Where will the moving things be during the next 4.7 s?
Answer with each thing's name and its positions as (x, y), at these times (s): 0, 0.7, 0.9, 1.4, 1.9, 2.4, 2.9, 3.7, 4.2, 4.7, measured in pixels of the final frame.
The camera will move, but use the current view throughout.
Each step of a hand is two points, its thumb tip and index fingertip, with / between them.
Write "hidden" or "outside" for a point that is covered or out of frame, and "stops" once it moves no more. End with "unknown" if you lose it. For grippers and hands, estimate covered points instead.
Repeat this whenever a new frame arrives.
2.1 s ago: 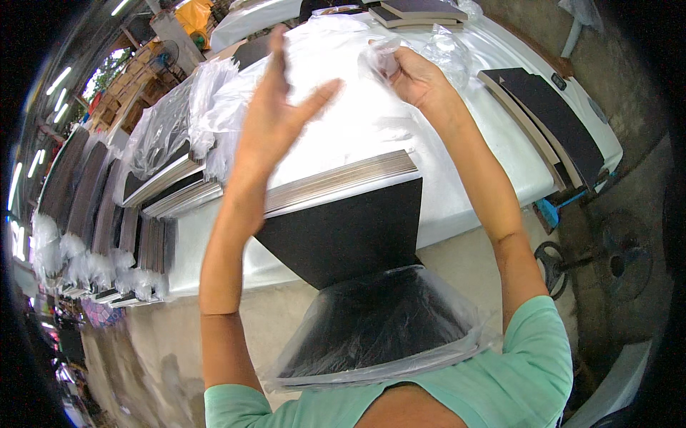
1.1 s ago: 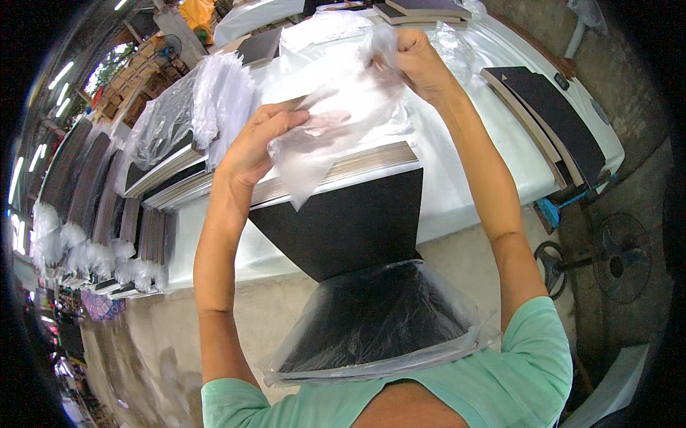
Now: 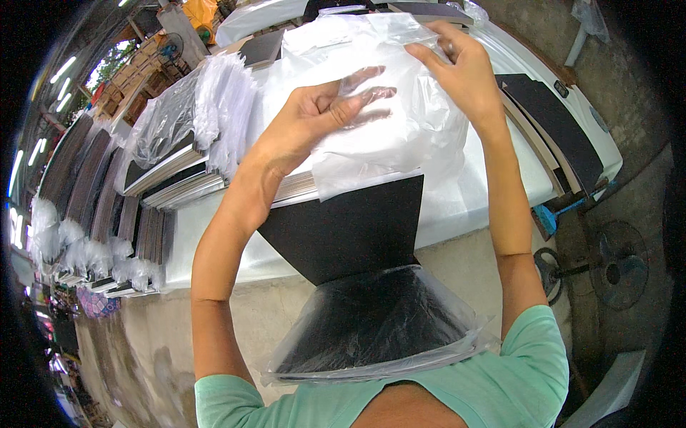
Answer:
clear plastic bag: (386, 118) (395, 223) (395, 235) (392, 247) (413, 268) (314, 279) (357, 285) (357, 277) (382, 321) (374, 321)
black and white board: (352, 228) (352, 228) (352, 228) (352, 228) (352, 228) (352, 228) (352, 228) (358, 270) (382, 321) (373, 324)
left hand: (364, 94)/(376, 81) (374, 152)/(415, 159) (383, 172)/(416, 175) (383, 191)/(409, 190) (418, 273)/(407, 229) (311, 249)/(323, 227) (284, 256)/(293, 244) (278, 269)/(285, 262) (321, 306)/(324, 298) (328, 299)/(332, 278)
right hand: (410, 49)/(417, 48) (415, 191)/(407, 163) (413, 213)/(404, 185) (406, 213)/(409, 193) (357, 193)/(372, 168) (377, 216)/(368, 236) (476, 226)/(445, 210) (426, 231)/(414, 225) (424, 266)/(423, 264) (431, 245)/(429, 234)

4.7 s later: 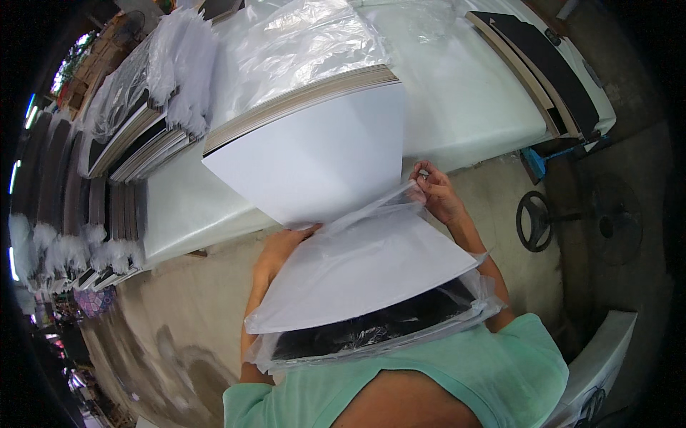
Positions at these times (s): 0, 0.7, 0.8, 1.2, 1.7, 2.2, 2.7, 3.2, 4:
clear plastic bag: hidden hidden hidden (307, 47) (303, 59) (297, 38) (283, 38) (272, 26) (261, 31)
left hand: (311, 246)/(313, 223) (289, 241)/(297, 204) (282, 251)/(276, 219) (213, 250)/(197, 220) (231, 85)/(222, 47) (266, 13)/(265, 20) (218, 18)/(233, 25) (180, 1)/(202, 3) (139, 41)/(155, 32)
right hand: (420, 180)/(417, 169) (406, 198)/(405, 192) (403, 206)/(403, 199) (454, 160)/(451, 155) (290, 54)/(281, 54) outside outside outside outside

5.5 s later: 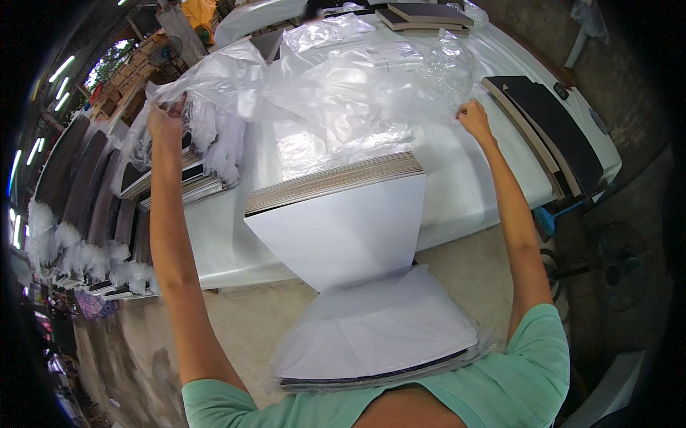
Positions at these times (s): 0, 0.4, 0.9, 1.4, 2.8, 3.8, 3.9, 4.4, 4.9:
clear plastic bag: (311, 91) (324, 92) (363, 54) (393, 90) (420, 255) (387, 280) (386, 280) (383, 294) (371, 303)
left hand: (153, 98)/(165, 93) (254, 83)/(228, 56) (324, 102)/(321, 103) (293, 69)/(336, 62) (386, 258)/(396, 239) (378, 258)/(367, 201) (376, 260)/(365, 202) (375, 268)/(373, 215) (360, 251)/(368, 214)
right hand: (456, 110)/(456, 108) (413, 49)/(401, 47) (435, 29)/(442, 7) (416, 87)/(419, 102) (454, 226)/(480, 208) (389, 269)/(382, 260) (386, 270)/(380, 261) (383, 285)/(381, 274) (379, 269)/(383, 265)

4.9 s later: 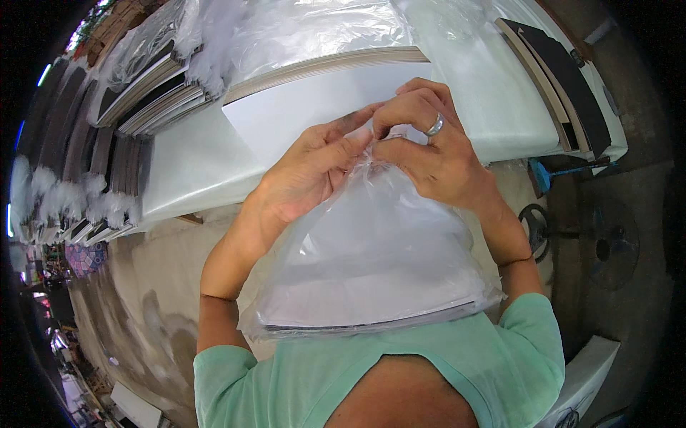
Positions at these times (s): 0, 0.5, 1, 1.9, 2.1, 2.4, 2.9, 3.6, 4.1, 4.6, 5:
clear plastic bag: (370, 203) (355, 170) (305, 151) (358, 179) (296, 206) (301, 191) (367, 161) (336, 178) (319, 153) (340, 201) (334, 207)
black and white board: (316, 107) (316, 107) (316, 107) (316, 107) (316, 107) (316, 107) (316, 107) (316, 107) (330, 111) (337, 168) (337, 199)
left hand: (361, 138)/(371, 107) (338, 139)/(323, 65) (266, 89)/(236, 38) (294, 204)/(296, 150) (239, 214)/(244, 171) (241, 208)/(244, 168) (256, 170)/(257, 130) (229, 179)/(228, 120) (211, 167)/(205, 121) (220, 179)/(215, 131) (236, 199)/(242, 162)
right hand: (383, 160)/(388, 153) (385, 180)/(389, 172) (366, 208)/(352, 192) (377, 151)/(392, 160) (379, 188)/(388, 204) (353, 173)/(347, 188) (440, 165)/(431, 144) (453, 139)/(439, 116) (441, 114)/(419, 61) (439, 169)/(439, 152) (434, 154)/(413, 132)

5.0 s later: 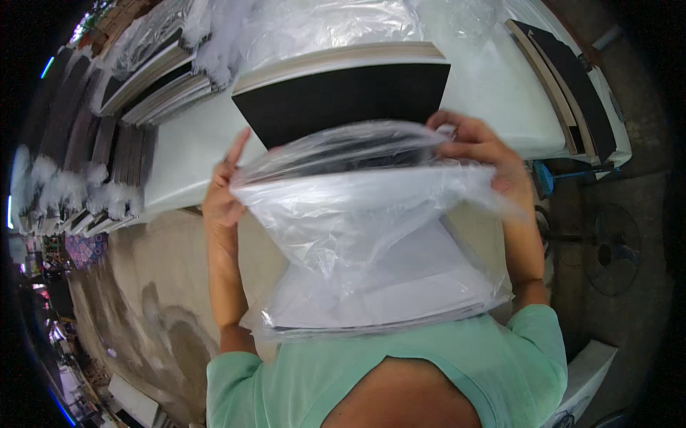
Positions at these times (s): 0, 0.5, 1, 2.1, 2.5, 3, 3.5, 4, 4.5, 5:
clear plastic bag: (354, 198) (358, 185) (377, 232) stops
black and white board: (354, 190) (359, 186) (376, 232) stops
left hand: (245, 186)/(254, 148) (283, 197)/(289, 180) (297, 228)/(292, 214) outside outside outside outside outside outside outside
right hand: (454, 152)/(433, 128) (454, 159)/(438, 150) (425, 186)/(424, 179) (478, 60)/(482, 27) outside outside outside outside outside outside

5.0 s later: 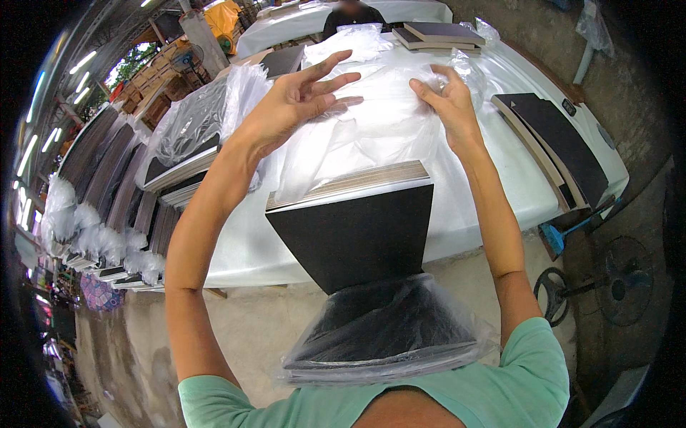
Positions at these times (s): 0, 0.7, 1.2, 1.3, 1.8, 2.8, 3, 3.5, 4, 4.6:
clear plastic bag: (359, 128) (348, 147) (338, 149) (337, 151) (341, 145) (362, 137) (367, 141) (365, 164) (374, 151) (363, 150)
left hand: (342, 101)/(346, 62) (350, 134)/(349, 65) (340, 131)/(318, 58) (339, 131)/(312, 59) (318, 137)/(291, 57) (315, 107)/(327, 90) (355, 155)/(368, 141) (331, 115)/(346, 107) (344, 132)/(363, 126) (350, 103)/(359, 127)
right hand: (410, 85)/(424, 68) (369, 139)/(370, 125) (354, 144)/(352, 125) (351, 147)/(352, 129) (362, 119)/(388, 63) (383, 84)/(377, 77) (398, 67)/(390, 58) (372, 109)/(364, 74) (404, 89)/(405, 63) (391, 124)/(384, 96)

